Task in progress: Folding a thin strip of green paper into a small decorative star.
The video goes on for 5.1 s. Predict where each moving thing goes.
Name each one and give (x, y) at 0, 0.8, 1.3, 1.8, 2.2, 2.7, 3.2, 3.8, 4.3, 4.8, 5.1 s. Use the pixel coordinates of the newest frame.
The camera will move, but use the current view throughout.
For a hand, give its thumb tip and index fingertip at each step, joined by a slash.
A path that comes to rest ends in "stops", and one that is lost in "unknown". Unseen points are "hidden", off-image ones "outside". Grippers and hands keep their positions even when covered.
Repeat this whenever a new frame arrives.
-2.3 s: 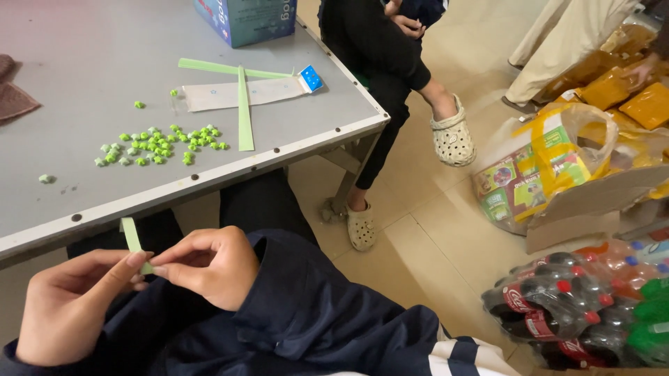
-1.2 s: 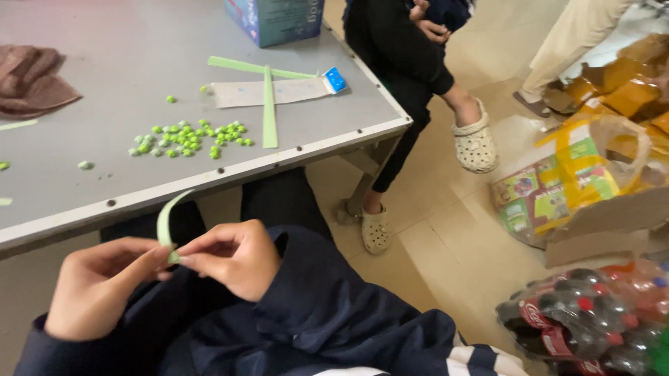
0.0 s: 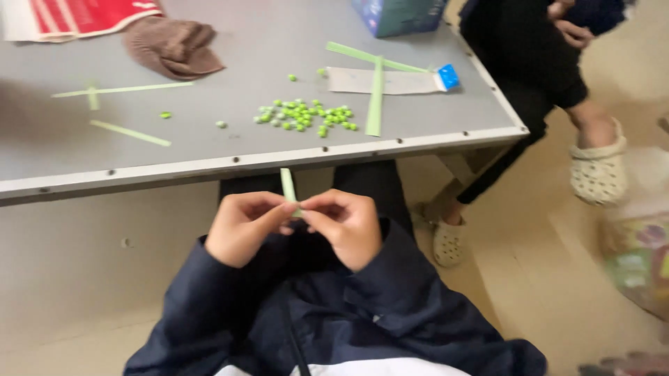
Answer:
light green paper strip: (290, 192) (298, 193) (303, 202) (310, 203) (309, 200) (304, 207) (318, 198) (348, 258) (352, 263) (352, 260) (354, 273)
left hand: (295, 207)/(295, 206) (308, 214)/(309, 215) (314, 225)/(314, 221) (317, 225)/(318, 218) (310, 226)/(317, 217) (311, 229)/(314, 225) (311, 228)/(316, 220) (307, 213)/(312, 200) (306, 206)/(310, 197) (304, 201)/(307, 197) (305, 221)/(311, 224)
right hand: (302, 213)/(301, 203) (316, 219)/(312, 205) (320, 227)/(316, 212) (318, 227)/(319, 211) (316, 224)/(321, 211) (313, 234)/(323, 220) (343, 194)/(315, 220) (313, 212)/(321, 205) (312, 210)/(317, 203) (312, 209)/(314, 201) (309, 230)/(318, 219)

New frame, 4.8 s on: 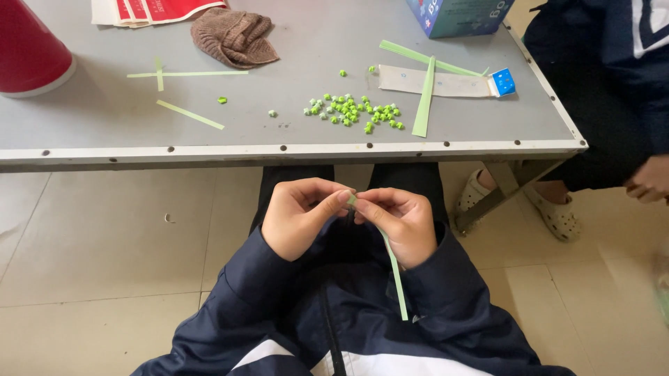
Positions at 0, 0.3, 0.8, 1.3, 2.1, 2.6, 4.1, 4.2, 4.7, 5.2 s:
light green paper strip: (392, 257) (394, 270) (390, 270) (347, 203) (352, 204) (362, 203) (357, 198) (355, 196) (357, 203) (355, 204)
left hand: (351, 193)/(353, 190) (351, 213)/(355, 216) (351, 213)/(357, 208) (342, 195)/(345, 197) (349, 192)/(353, 194) (359, 205)/(364, 197) (355, 199)/(361, 186) (355, 199)/(356, 183) (360, 197)/(359, 190) (354, 194)/(354, 194)
right hand: (356, 202)/(358, 195) (352, 222)/(362, 212) (349, 216)/(363, 212) (350, 207)/(355, 199) (359, 204)/(363, 195) (361, 202)/(370, 197) (361, 202)/(370, 197) (360, 202)/(365, 196) stops

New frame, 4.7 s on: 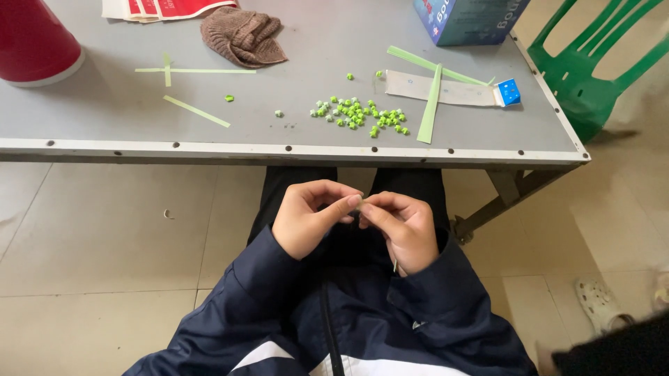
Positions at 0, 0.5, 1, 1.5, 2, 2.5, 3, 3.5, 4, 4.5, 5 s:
light green paper strip: (359, 205) (357, 205) (361, 205) (360, 200) (358, 209) (362, 202) (355, 198) (353, 194) (352, 198) (355, 191) (358, 194)
left hand: (363, 198)/(362, 191) (356, 195)/(356, 195) (361, 202)/(363, 206) (357, 200)/(357, 188) (356, 203)/(362, 196) (359, 197)/(367, 190) (348, 190)/(356, 186) (343, 185)/(354, 182) (348, 192)/(354, 190) (350, 194)/(354, 180) (346, 192)/(354, 186)
right hand: (363, 207)/(363, 203) (363, 206)/(363, 202) (360, 209)/(367, 209) (369, 199)/(368, 198) (361, 206)/(363, 204) (359, 201)/(362, 199) (364, 199)/(358, 205) (362, 197)/(356, 201) (358, 198)/(358, 207) (363, 189)/(357, 192) (363, 190)/(356, 196)

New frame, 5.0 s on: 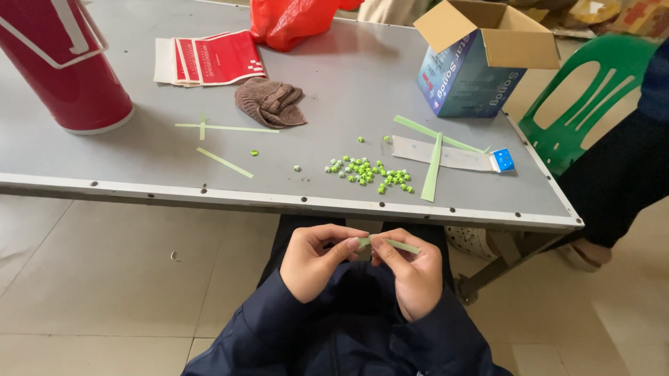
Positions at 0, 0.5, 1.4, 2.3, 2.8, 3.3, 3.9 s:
right hand: (374, 239)/(367, 244) (362, 245)/(368, 247) (369, 237)/(369, 244) (373, 236)/(372, 244) (368, 248)/(373, 246) (368, 239)/(367, 241) (367, 240)/(367, 241)

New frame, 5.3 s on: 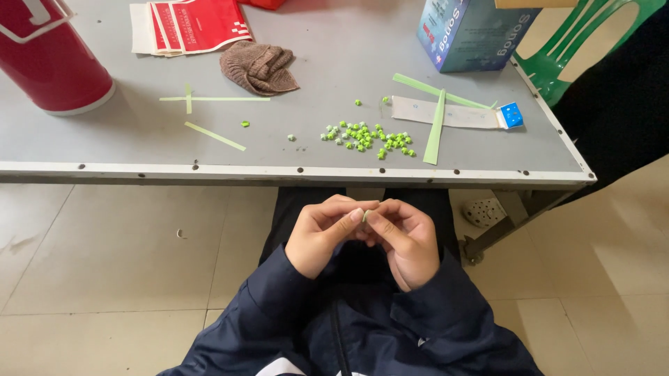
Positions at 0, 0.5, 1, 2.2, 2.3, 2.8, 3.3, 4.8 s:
left hand: (365, 212)/(375, 202) (359, 207)/(354, 191) (364, 214)/(363, 205) (364, 216)/(362, 216) (365, 216)/(361, 214) (365, 218)/(365, 202) (367, 221)/(359, 206) (366, 219)/(366, 216)
right hand: (368, 213)/(370, 215) (359, 221)/(368, 204) (361, 219)/(368, 205) (366, 220)/(374, 209) (366, 220)/(375, 209) (363, 222)/(370, 210) (361, 226)/(365, 214) (368, 225)/(376, 214)

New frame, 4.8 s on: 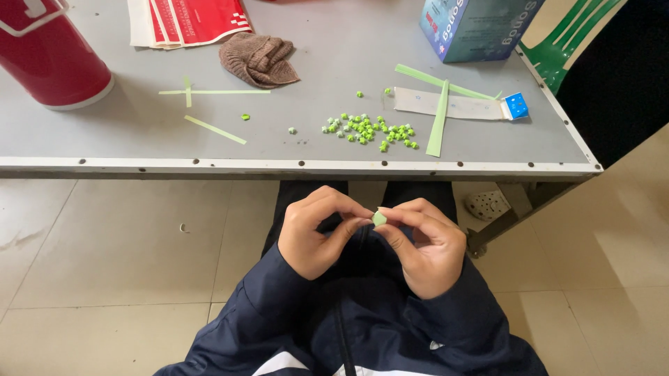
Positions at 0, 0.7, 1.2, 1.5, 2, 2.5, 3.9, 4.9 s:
light green paper strip: (378, 218) (379, 219) (380, 220) (381, 226) (385, 225) (385, 222) (386, 230) (393, 236)
left hand: (368, 216)/(369, 214) (370, 216)/(369, 215) (370, 217)/(370, 218) (370, 219)/(370, 221) (375, 222)/(376, 224) (374, 221)/(374, 222) (378, 230)/(377, 231) (384, 235)/(383, 236)
right hand: (371, 223)/(379, 211) (372, 223)/(380, 211) (372, 223)/(379, 212) (372, 233)/(376, 214) (377, 235)/(384, 218) (375, 232)/(383, 216) (375, 241)/(383, 225) (389, 249)/(396, 232)

